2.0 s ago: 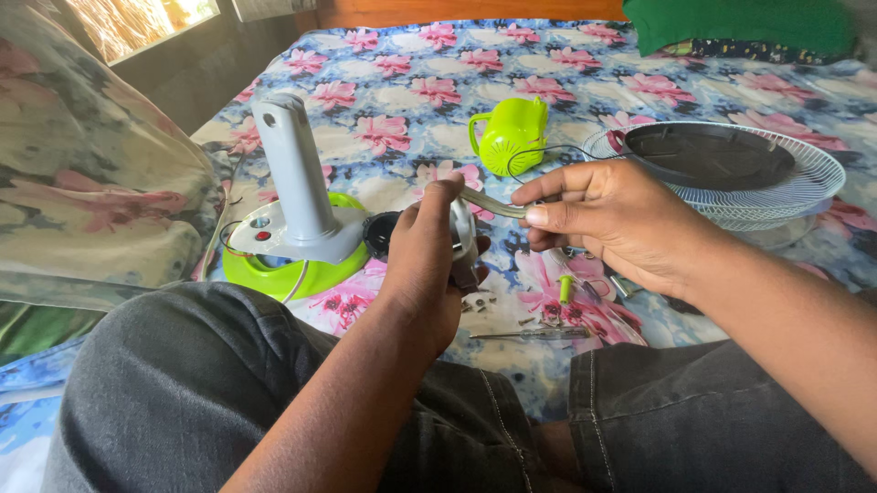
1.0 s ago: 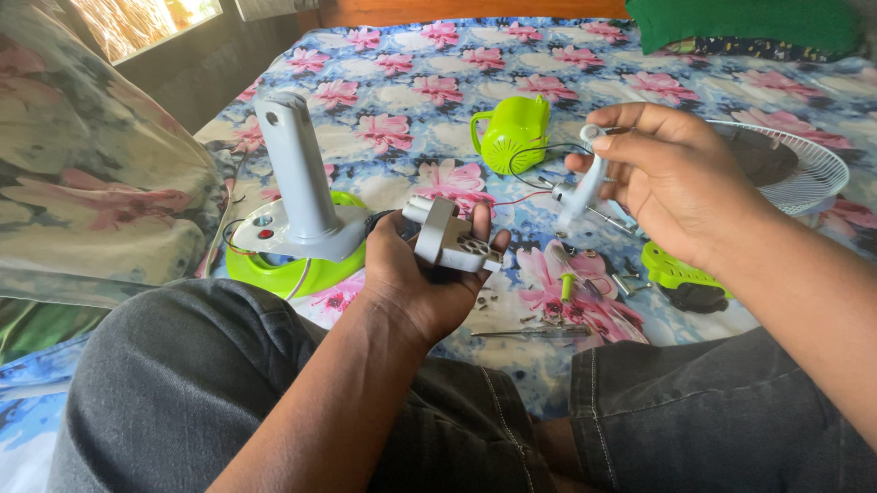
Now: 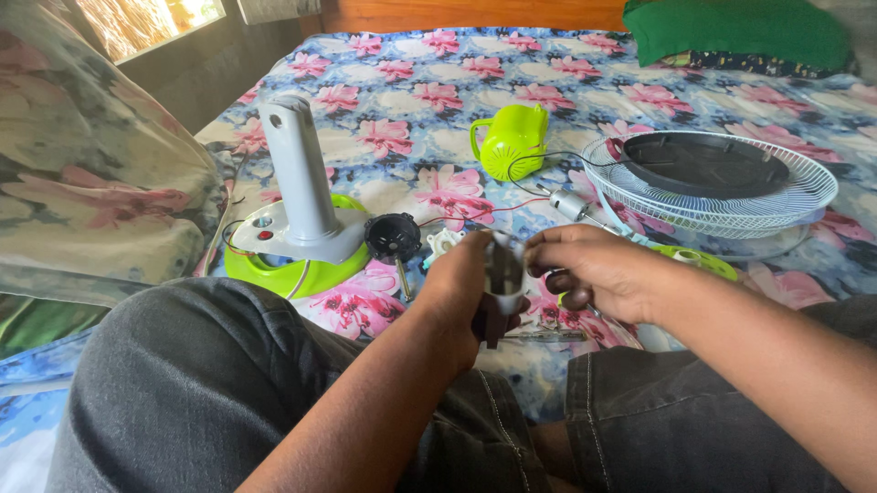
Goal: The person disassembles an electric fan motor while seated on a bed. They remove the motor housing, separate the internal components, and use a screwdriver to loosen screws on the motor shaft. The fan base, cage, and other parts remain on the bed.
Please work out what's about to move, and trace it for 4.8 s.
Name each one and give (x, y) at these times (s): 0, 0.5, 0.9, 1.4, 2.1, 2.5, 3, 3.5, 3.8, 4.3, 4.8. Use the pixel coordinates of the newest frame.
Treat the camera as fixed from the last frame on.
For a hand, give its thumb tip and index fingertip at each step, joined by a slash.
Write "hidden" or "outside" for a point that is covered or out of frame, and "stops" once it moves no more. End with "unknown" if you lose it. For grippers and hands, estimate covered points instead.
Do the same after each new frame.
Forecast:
grey plastic fan neck bracket: (503, 278) (373, 226) (381, 229) (499, 301) (480, 331) stops
grey curved link arm: hidden hidden hidden (572, 230) (584, 254) (583, 243) (582, 247) (580, 252) hidden hidden hidden
white gearbox with teal crank: (443, 246) (443, 246) (455, 232) (548, 215) (563, 225) (574, 218) (567, 220) (567, 226) (672, 165) (814, 131) (761, 156)
black motor housing with metal shaft: (392, 238) (392, 238) (392, 238) (392, 238) (439, 219) (438, 159) (449, 150) (442, 158) (427, 228) (419, 232) (412, 236)
left hand: (485, 234)/(511, 257) (340, 206)/(356, 207) (337, 197)/(357, 204) (492, 261)/(489, 268) (440, 250)/(409, 213) (432, 176)/(396, 154) (397, 138)/(452, 142) (405, 147)/(448, 148) (418, 206)/(419, 223) (462, 236)/(433, 218) (671, 251)/(688, 238)
right hand: (528, 257)/(524, 261) (438, 268)/(442, 216) (444, 237)/(461, 244) (552, 187)/(547, 207) (566, 212)/(568, 221) (575, 197)/(567, 208) (565, 208)/(560, 214) (568, 211)/(562, 220) (675, 145)/(660, 153) (826, 108)/(807, 117) (773, 136)/(757, 146)

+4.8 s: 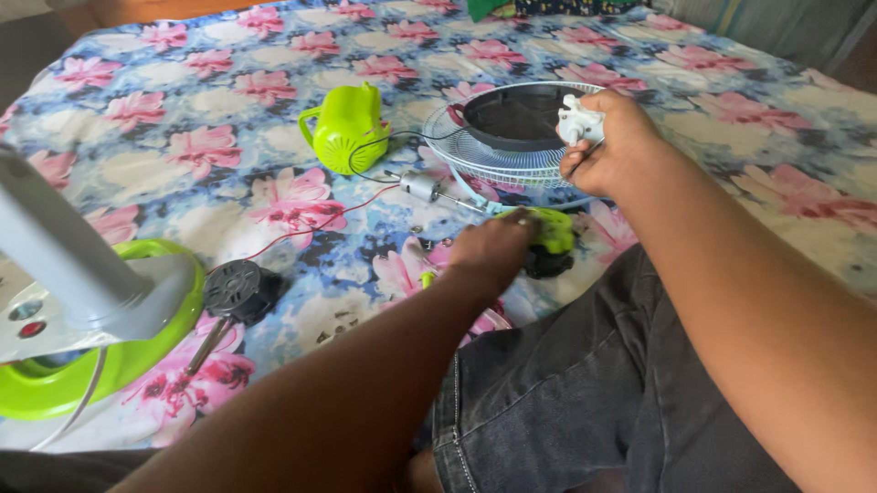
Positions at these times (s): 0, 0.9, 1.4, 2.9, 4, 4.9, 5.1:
grey curved link arm: hidden (564, 138) (414, 222) (409, 238) (396, 196) (402, 211) (394, 221)
white gearbox with teal crank: (580, 123) (561, 87) (378, 149) (326, 164) (328, 179) (322, 122) (315, 120)
black round motor cover: (545, 262) (490, 172) (318, 164) (279, 226) (293, 227) (242, 204) (251, 203)
lime green vented motor plate: (540, 229) (449, 244) stops
left hand: (519, 240)/(534, 221) (518, 201)/(457, 147) (347, 213)/(274, 102) (197, 210)/(278, 193) (219, 191)/(317, 205) (197, 193)/(279, 166) (193, 195)/(282, 170)
right hand: (586, 101)/(576, 113) (614, 40)/(540, 79) (389, 133)/(382, 142) (336, 195)/(337, 128) (335, 229)/(325, 150) (341, 146)/(349, 130) (349, 132)/(346, 134)

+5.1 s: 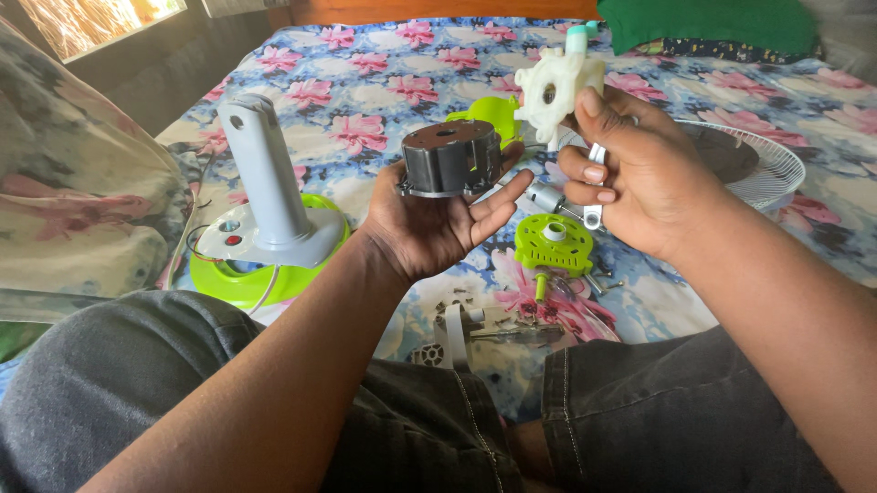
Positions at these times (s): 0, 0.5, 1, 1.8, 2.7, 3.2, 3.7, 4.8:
grey curved link arm: (596, 178) (590, 186) (597, 147) hidden (577, 217) (600, 242) (603, 256) hidden
white gearbox with teal crank: (560, 90) (553, 96) (535, 129) (514, 144) (544, 166) (533, 180) (522, 190) (517, 192)
black round motor cover: (451, 157) (457, 169) (467, 180) (469, 190) (467, 191) (469, 192) (473, 201) (470, 187)
left hand: (422, 140)/(493, 132) (432, 145)/(493, 140) (431, 151)/(500, 153) (441, 154)/(498, 159) (430, 137)/(460, 158) (435, 137)/(470, 158) (449, 144)/(483, 166) (441, 126)/(475, 136)
right hand: (591, 100)/(574, 106) (586, 107)/(562, 112) (532, 171)/(541, 96) (514, 183)/(525, 112) (567, 159)/(552, 173) (543, 164)/(550, 183) (530, 166)/(539, 189) (524, 177)/(533, 186)

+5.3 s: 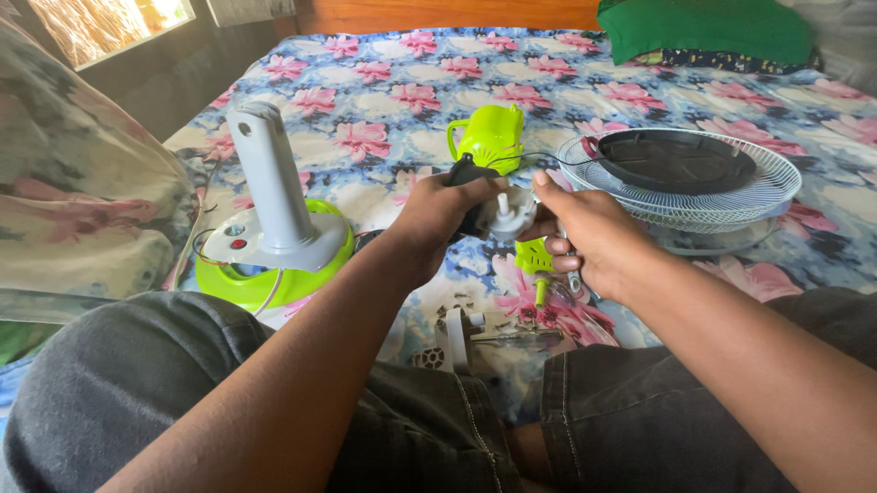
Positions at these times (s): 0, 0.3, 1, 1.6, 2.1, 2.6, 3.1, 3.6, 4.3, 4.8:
grey plastic fan neck bracket: (454, 341) (454, 341) (454, 341) (457, 335) (517, 201) (543, 179) (481, 309) (495, 313) stops
grey curved link arm: (571, 271) (593, 273) (548, 270) (560, 258) (571, 247) (580, 235) (558, 262) (542, 285) stops
white gearbox with teal crank: (507, 212) (499, 196) (504, 222) (426, 124) (410, 116) (420, 129) (440, 178) (445, 181) (454, 196) (449, 241)
black round motor cover: (469, 194) (466, 215) (482, 249) (463, 139) (449, 128) (451, 140) (446, 212) (448, 218) (454, 229) (444, 272)
left hand: (497, 180)/(499, 192) (469, 162)/(485, 177) (511, 180)/(518, 218) (401, 83)/(448, 97) (382, 80)/(439, 93) (396, 90)/(442, 98) (435, 142)/(447, 169) (443, 147)/(458, 177) (452, 162)/(466, 189) (454, 208)/(456, 236)
right hand: (533, 187)/(532, 216) (533, 179)/(534, 207) (522, 192)/(516, 215) (454, 355)/(469, 318) (537, 180)/(543, 195) (544, 167)/(550, 174) (490, 325)/(488, 286) (524, 257)/(512, 259) (509, 249)/(510, 259) (519, 267)/(524, 279)

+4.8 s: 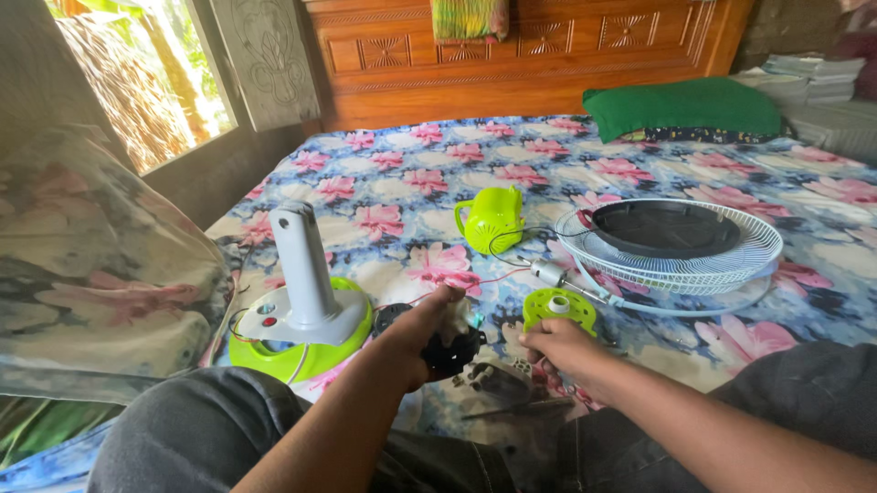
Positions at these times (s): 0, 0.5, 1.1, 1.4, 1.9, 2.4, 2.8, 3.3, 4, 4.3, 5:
grey curved link arm: (549, 358) (548, 360) (534, 334) (533, 333) (537, 320) (523, 326) (516, 326) (509, 334) (519, 312) (514, 313) (511, 312)
white gearbox with teal crank: (455, 320) (461, 325) (477, 317) stops
black round motor cover: (452, 349) (457, 356) (481, 348) (480, 347) (482, 341) (484, 343) (482, 345) (474, 345) (462, 342) stops
left hand: (458, 291)/(461, 315) (463, 300)/(470, 322) (467, 287)/(488, 312) (470, 286)/(488, 310) (463, 283)/(489, 306) (472, 281)/(494, 307) (477, 282)/(493, 312) (478, 282)/(480, 309) (480, 285)/(479, 305) (480, 284)/(483, 305) (473, 281)/(477, 302)
right hand: (523, 340)/(529, 350) (520, 329)/(519, 337) (503, 301)/(498, 303) (503, 301)/(499, 299) (521, 290)/(512, 285) (512, 298)/(504, 295) (510, 306)/(507, 305) (509, 313)/(507, 308) (511, 314)/(508, 311) (511, 312)/(507, 309) (506, 315)/(496, 307)

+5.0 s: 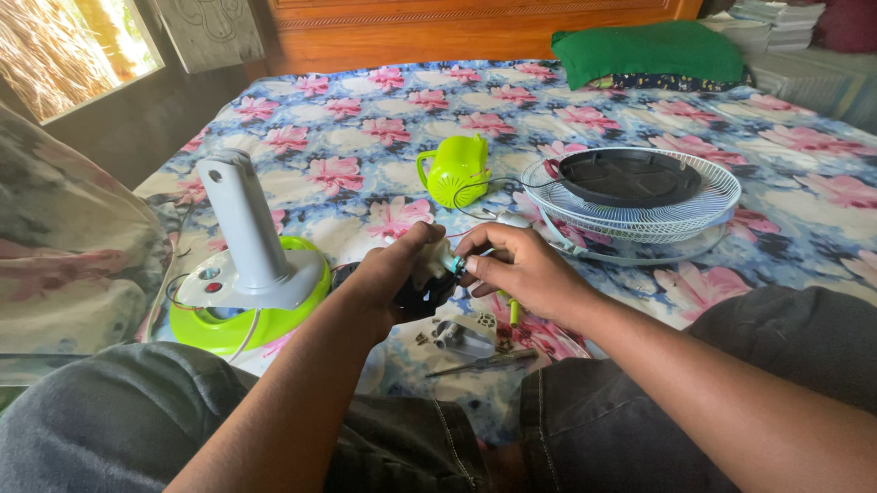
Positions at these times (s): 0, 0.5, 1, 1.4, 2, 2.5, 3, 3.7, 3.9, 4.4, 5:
grey curved link arm: (474, 262) (468, 268) (466, 263) (465, 272) (463, 275) (460, 278) (503, 259) (470, 281) (511, 246) (522, 324) (527, 334)
white gearbox with teal crank: (436, 262) (434, 261) (433, 253) (432, 257) (434, 261) (432, 264) (407, 244) (435, 253) (398, 242) (422, 236) (459, 258)
black round motor cover: (423, 293) (420, 293) (428, 289) (427, 289) (426, 296) (425, 300) (411, 281) (429, 290) (403, 271) (431, 267) (429, 271)
left hand: (434, 230)/(439, 253) (431, 230)/(437, 253) (429, 225)/(445, 253) (431, 226)/(442, 254) (434, 229)/(444, 256) (433, 232)/(445, 259) (398, 216)/(419, 245) (431, 222)/(448, 247) (390, 209)/(405, 231) (407, 207)/(434, 227) (420, 229)/(426, 240)
right hand: (469, 264)/(459, 257) (466, 263)/(458, 258) (469, 251)/(458, 249) (469, 257)/(462, 254) (469, 262)/(459, 256) (468, 259)/(458, 259) (495, 230)/(490, 232) (472, 248)/(472, 252) (514, 208)/(509, 214) (503, 305)/(509, 304) (462, 272)/(466, 241)

